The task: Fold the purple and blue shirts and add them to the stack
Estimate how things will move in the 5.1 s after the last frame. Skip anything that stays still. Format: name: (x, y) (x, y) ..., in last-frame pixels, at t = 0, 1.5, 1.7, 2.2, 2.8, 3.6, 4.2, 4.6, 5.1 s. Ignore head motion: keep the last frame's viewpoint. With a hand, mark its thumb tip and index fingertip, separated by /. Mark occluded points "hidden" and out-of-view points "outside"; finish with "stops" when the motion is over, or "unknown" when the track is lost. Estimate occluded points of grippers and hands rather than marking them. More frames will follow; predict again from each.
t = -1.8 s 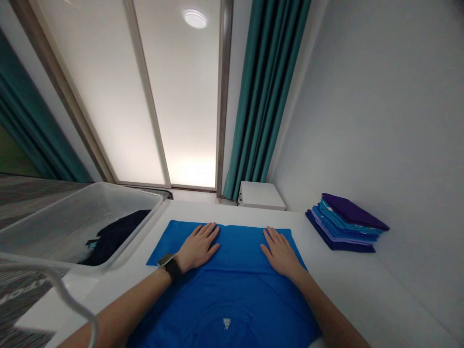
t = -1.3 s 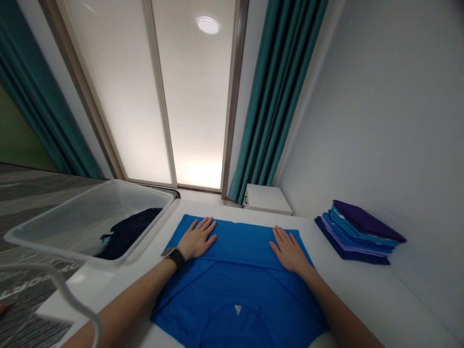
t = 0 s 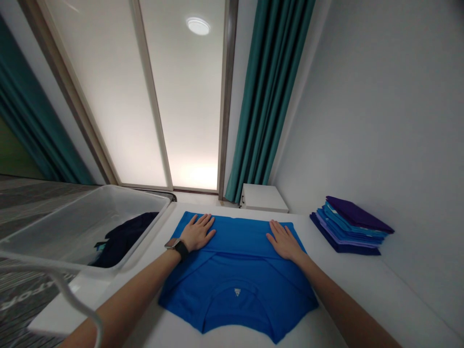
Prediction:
blue marathon T-shirt: (238, 265) (241, 266) (240, 265) (239, 265) (239, 264) (238, 264) (237, 260) (236, 256) (236, 256)
left hand: (215, 231)/(216, 219) (235, 231)/(235, 219) (215, 228)/(214, 218) (196, 225)/(193, 216) (196, 216)/(200, 214) (192, 217)/(193, 217) (191, 214)/(191, 214) (193, 210)/(194, 209) (195, 211)/(197, 212)

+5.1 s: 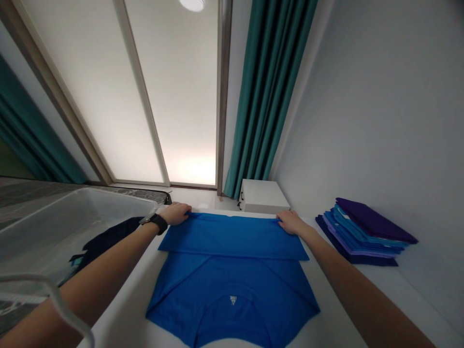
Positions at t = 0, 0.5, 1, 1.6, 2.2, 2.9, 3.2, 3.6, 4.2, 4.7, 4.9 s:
blue marathon T-shirt: (233, 267) (234, 266) (232, 266) (234, 244) (238, 254) (239, 262) (239, 262) (238, 262) (237, 259) (233, 260) (232, 261)
left hand: (187, 216)/(189, 216) (185, 212)/(188, 212) (189, 216)/(194, 213) (192, 198)/(196, 197) (170, 250)/(175, 247) (164, 278)/(168, 277) (162, 279)/(164, 280) (167, 290)/(170, 281) (236, 267)/(239, 246) (224, 257)/(224, 239) (200, 242)/(200, 229)
right hand: (279, 223)/(276, 222) (281, 220)/(276, 220) (276, 223)/(272, 221) (280, 209)/(275, 208) (302, 260)/(296, 256) (302, 291)/(295, 288) (303, 294)/(297, 292) (309, 302)/(292, 286) (242, 257)/(241, 240) (238, 256)/(241, 238) (237, 256)/(241, 238)

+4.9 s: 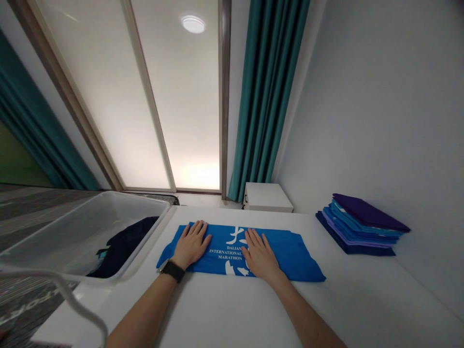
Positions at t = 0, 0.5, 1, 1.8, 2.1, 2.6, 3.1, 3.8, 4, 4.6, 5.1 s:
blue marathon T-shirt: (238, 252) (239, 252) (239, 252) (239, 251) (239, 252) (240, 221) (240, 229) (237, 237) (240, 237) (239, 241) (240, 259)
left hand: (209, 236)/(208, 225) (205, 234)/(203, 223) (204, 233)/(203, 222) (202, 229)/(202, 227) (195, 233)/(196, 232) (198, 205)/(199, 205) (188, 236)/(197, 233) (207, 246)/(210, 236) (231, 238)/(232, 226) (235, 237)/(235, 224) (234, 255)/(235, 238)
right hand: (243, 247)/(246, 232) (247, 245)/(251, 232) (262, 239)/(258, 229) (274, 234)/(272, 233) (284, 241)/(285, 240) (284, 211)/(282, 210) (294, 243)/(286, 241) (283, 247)/(279, 245) (258, 235)/(255, 226) (245, 237)/(246, 224) (246, 254)/(247, 237)

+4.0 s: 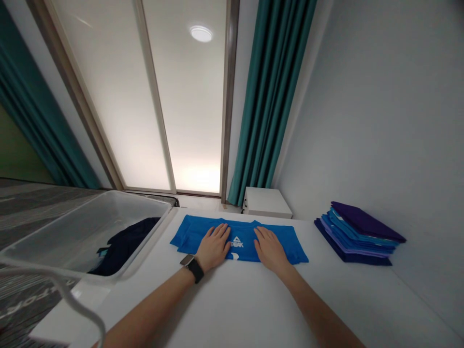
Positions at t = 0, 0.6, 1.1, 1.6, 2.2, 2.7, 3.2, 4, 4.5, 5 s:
blue marathon T-shirt: (239, 241) (238, 245) (238, 263) stops
left hand: (230, 242)/(231, 230) (234, 241)/(234, 228) (233, 259)/(234, 242) (214, 246)/(215, 233) (215, 246)/(215, 233) (188, 235)/(195, 230) (184, 236)/(189, 233) (187, 245)/(193, 235) (178, 239)/(179, 232) (166, 252)/(171, 242)
right hand: (256, 240)/(254, 230) (244, 241)/(245, 228) (244, 259)/(245, 242) (249, 255)/(251, 240) unknown

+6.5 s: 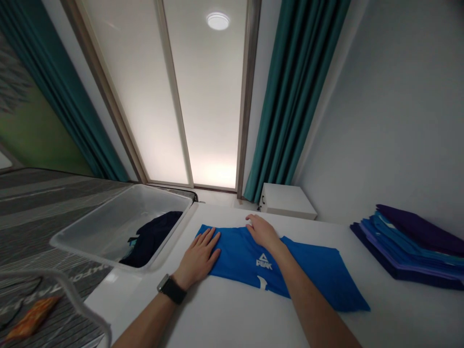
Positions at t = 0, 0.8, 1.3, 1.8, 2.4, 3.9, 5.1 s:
left hand: (219, 250)/(221, 233) (221, 231)/(223, 227) (221, 231)/(220, 231) (219, 230)/(219, 231) (214, 228)/(217, 227) (248, 261)/(246, 238) (239, 252)/(238, 234)
right hand: (248, 225)/(246, 221) (315, 247)/(313, 252) (307, 248)/(305, 251) (287, 236)/(285, 236) (288, 234)/(284, 232) (261, 254)/(262, 235) (299, 254)/(296, 239)

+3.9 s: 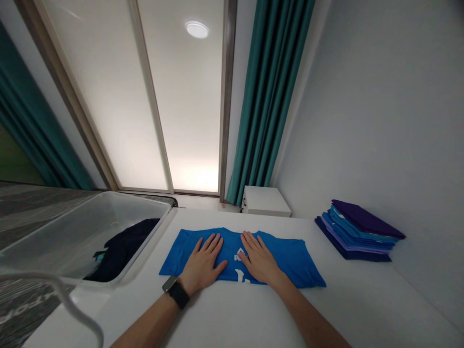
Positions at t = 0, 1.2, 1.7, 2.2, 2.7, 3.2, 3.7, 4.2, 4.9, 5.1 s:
left hand: (227, 262)/(225, 240) (218, 254)/(217, 236) (282, 270)/(282, 248) (289, 270)/(286, 248) (290, 269)/(286, 248) (290, 269)/(286, 249) (289, 270)/(286, 249) (290, 270)/(286, 249) (280, 258)/(278, 242) (280, 258)/(278, 242)
right hand: (239, 253)/(240, 236) (272, 249)/(271, 236) (294, 247)/(293, 250) (294, 244)/(289, 241) (310, 266)/(307, 271) (310, 265)/(306, 268) (310, 270)/(300, 258) (311, 268)/(301, 257) (303, 266)/(295, 252) (286, 271)/(281, 253)

